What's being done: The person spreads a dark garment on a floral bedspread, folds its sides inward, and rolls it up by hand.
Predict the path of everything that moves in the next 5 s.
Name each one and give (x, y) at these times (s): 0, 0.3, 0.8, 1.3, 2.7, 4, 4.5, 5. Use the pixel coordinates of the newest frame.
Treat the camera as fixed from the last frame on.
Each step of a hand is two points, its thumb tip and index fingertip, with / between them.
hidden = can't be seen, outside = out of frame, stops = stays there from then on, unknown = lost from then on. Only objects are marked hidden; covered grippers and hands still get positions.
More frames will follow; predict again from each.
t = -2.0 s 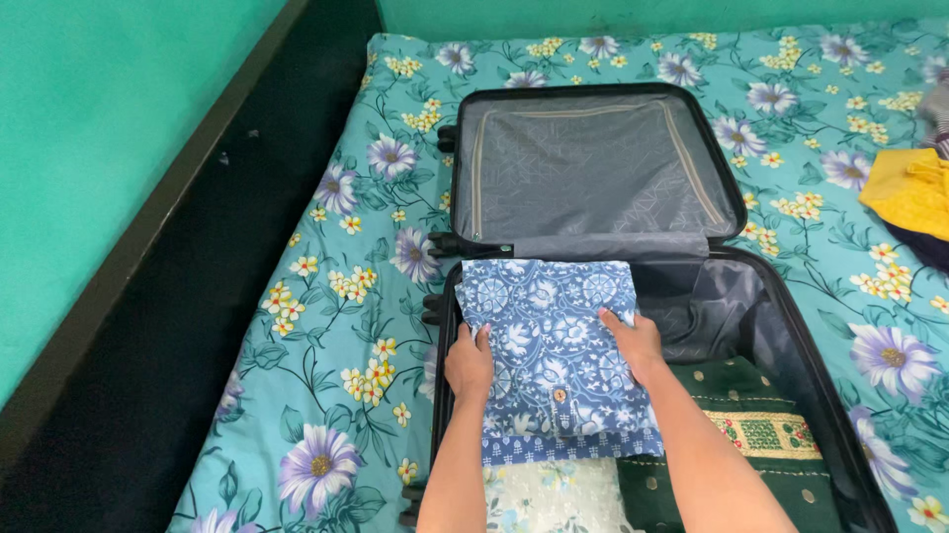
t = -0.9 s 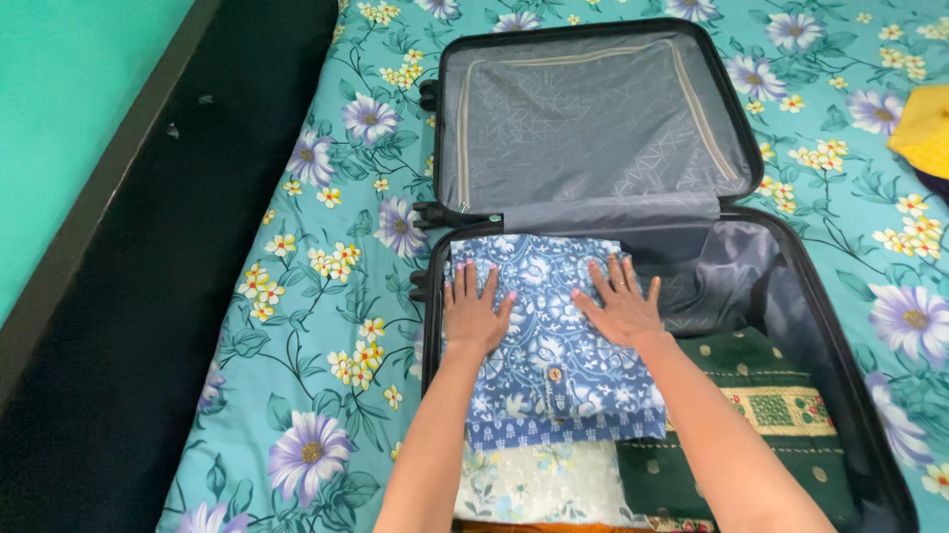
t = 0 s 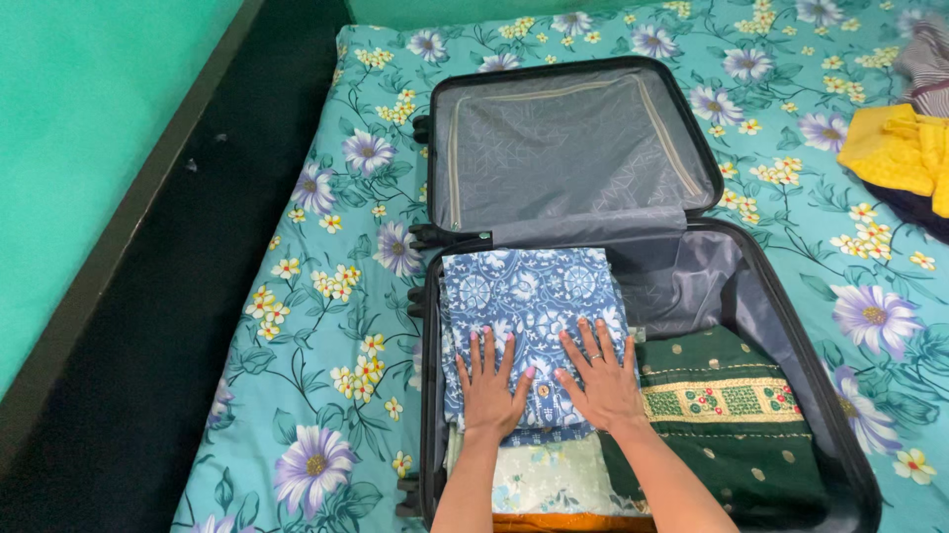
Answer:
left hand: (530, 370)/(510, 334) (538, 360)/(512, 327) (576, 356)/(523, 311) (699, 394)/(621, 329) outside outside outside outside
right hand: (558, 374)/(562, 332) (565, 359)/(567, 325) (614, 347)/(632, 300) (725, 394)/(739, 332) outside outside outside outside

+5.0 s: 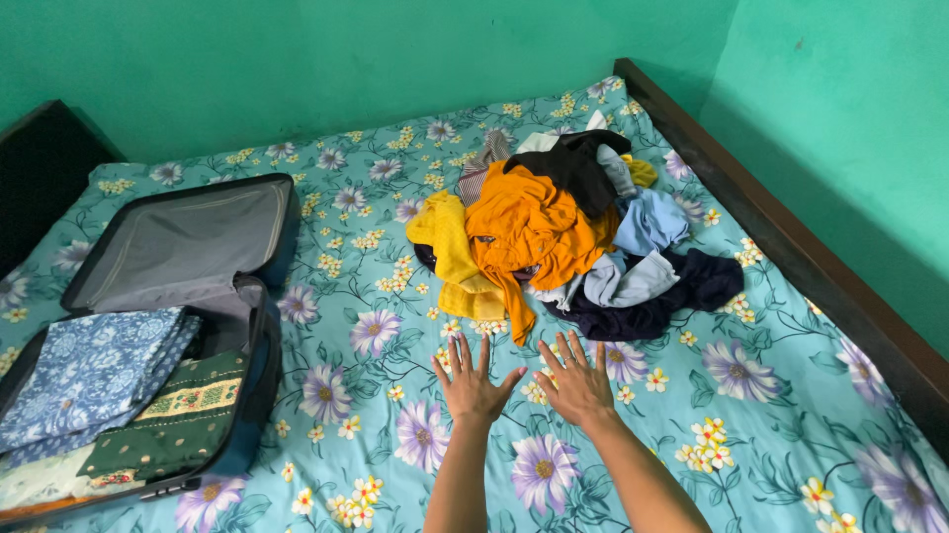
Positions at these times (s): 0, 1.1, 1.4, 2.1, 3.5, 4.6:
dark navy sequined garment: (660, 306) (660, 306) (649, 347) (574, 371) (543, 433) (523, 430)
left hand: (525, 372)/(482, 334) (582, 382)/(542, 357) (578, 401)/(556, 371) (545, 424)/(549, 410) (493, 452)/(497, 443) (540, 446)/(491, 405)
right hand: (537, 375)/(541, 341) (644, 359)/(648, 315) (630, 381)/(635, 373) (577, 457)/(568, 456) (529, 509)/(516, 485) (536, 433)/(535, 423)

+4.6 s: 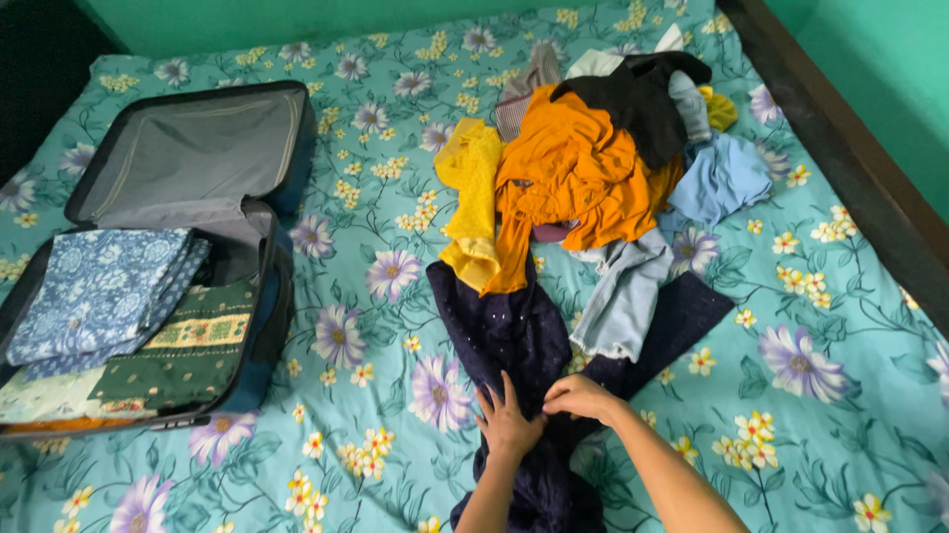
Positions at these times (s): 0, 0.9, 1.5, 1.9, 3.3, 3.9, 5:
dark navy sequined garment: (531, 388) (539, 375) (539, 358) (540, 354) (539, 363) (521, 410) (514, 384)
pale gray-blue garment: (623, 293) (638, 269) (613, 257) stops
left hand: (547, 420)/(501, 372) (560, 453)/(504, 372) (547, 421)/(510, 364) (530, 401)/(512, 353) (548, 432)/(503, 365) (501, 405)/(492, 369) (490, 354)/(478, 311)
right hand: (546, 409)/(545, 396) (585, 313)/(612, 288) (510, 285)/(504, 252) (584, 218)/(584, 216) (559, 290)/(564, 244) (535, 396)/(533, 387) (572, 325)/(568, 319)

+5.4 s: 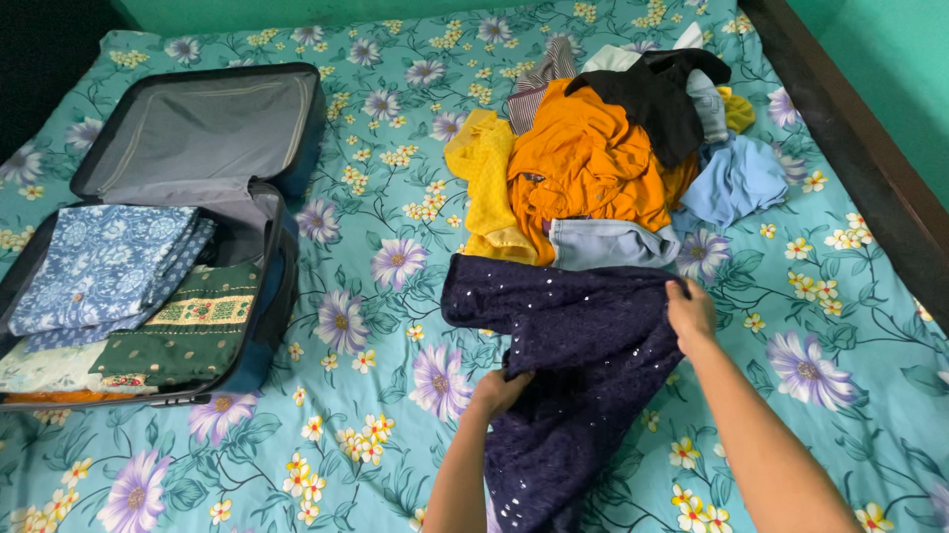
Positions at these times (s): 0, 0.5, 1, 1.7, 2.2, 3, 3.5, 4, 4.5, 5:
dark navy sequined garment: (571, 355) (578, 379) (572, 388) (549, 388) (545, 378) (544, 379) (539, 391) (545, 395) (556, 403) (557, 357)
left hand: (531, 376)/(507, 370) (557, 386)/(541, 385) (481, 353)/(494, 354) (473, 362)/(468, 357) (502, 359)/(495, 345) (504, 439)/(501, 443) (488, 375)/(484, 343) (501, 366)/(500, 352) (541, 439)/(537, 365) (470, 340)/(455, 312)
right hand: (667, 282)/(676, 281) (622, 414)/(636, 384) (664, 348)/(655, 320) (660, 325)/(667, 311) (596, 369)/(635, 328) (614, 372)/(622, 372) (580, 340)/(589, 332) (587, 408)/(563, 359) (646, 334)/(644, 313) (679, 267)/(673, 255)

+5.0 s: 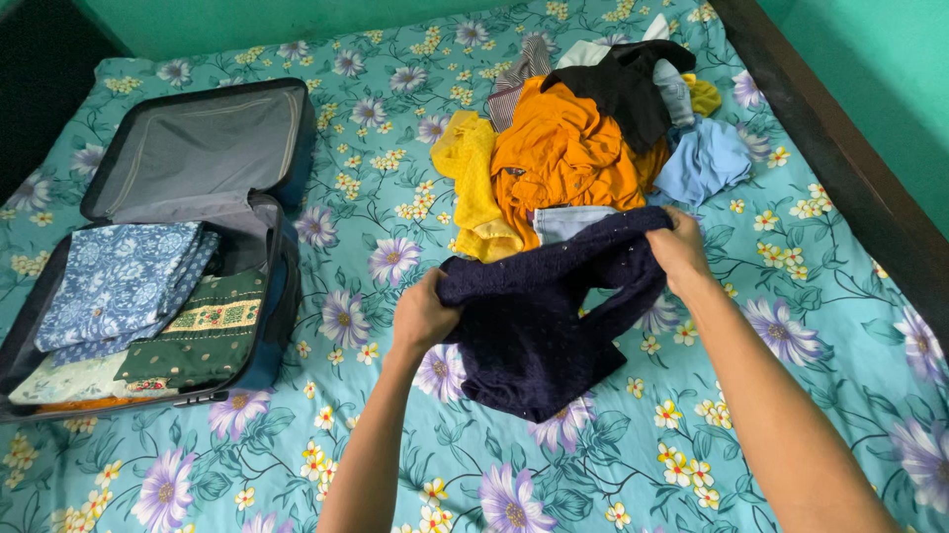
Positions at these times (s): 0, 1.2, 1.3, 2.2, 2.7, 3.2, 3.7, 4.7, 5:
dark navy sequined garment: (541, 314) (601, 344) (618, 356) (581, 365) (565, 368) (590, 344) (592, 358) (625, 354) (590, 358)
left hand: (462, 302)/(446, 279) (488, 383)/(493, 340) (498, 397)/(510, 352) (522, 332)/(514, 298) (574, 414)/(580, 394) (624, 411)/(630, 366) (654, 439)/(661, 409) (480, 388)/(461, 387) (398, 372)/(381, 388)
right hand: (646, 227)/(640, 217) (808, 253)/(799, 250) (824, 257)/(817, 255) (670, 322)/(691, 301) (674, 359)/(696, 353) (739, 299)/(771, 282) (735, 358)/(734, 345) (505, 371)/(507, 347) (543, 351)/(550, 345)

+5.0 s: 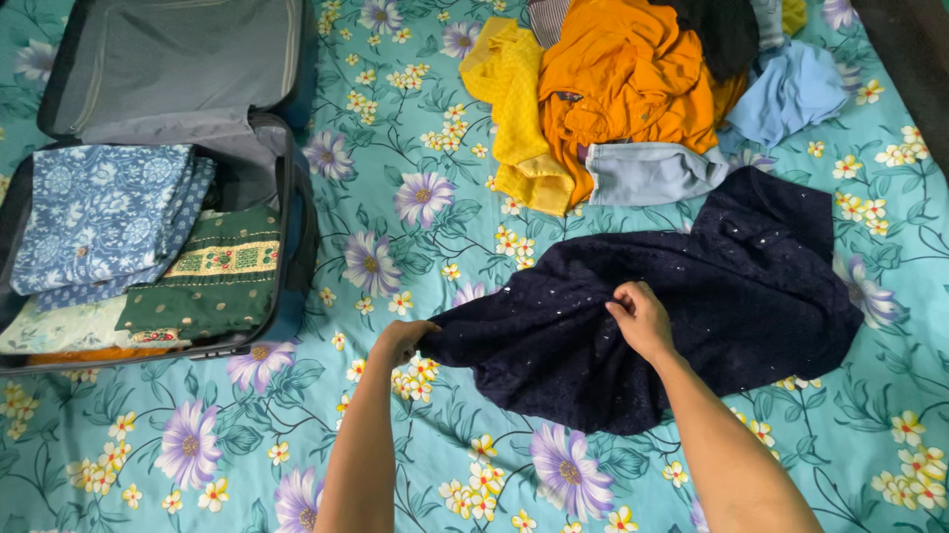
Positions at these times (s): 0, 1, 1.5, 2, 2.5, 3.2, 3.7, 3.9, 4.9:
dark navy sequined garment: (660, 318) (643, 318) (645, 314) (632, 304) (618, 302) (605, 290) (598, 297) (593, 300) (575, 327)
left hand: (442, 328)/(424, 344) (426, 322)/(392, 281) (410, 303)/(407, 302) (474, 310)/(445, 268) (401, 234)/(401, 236) (494, 346)/(485, 291) (503, 381)/(502, 339) (502, 382)/(495, 351) (643, 440)/(656, 415)
right hand: (609, 310)/(616, 304) (543, 280)/(532, 270) (542, 269)/(536, 264) (526, 244)/(530, 248) (526, 225)/(529, 215) (520, 328)/(507, 299) (535, 411)/(540, 383) (556, 401)/(548, 380) (697, 428)/(685, 425)

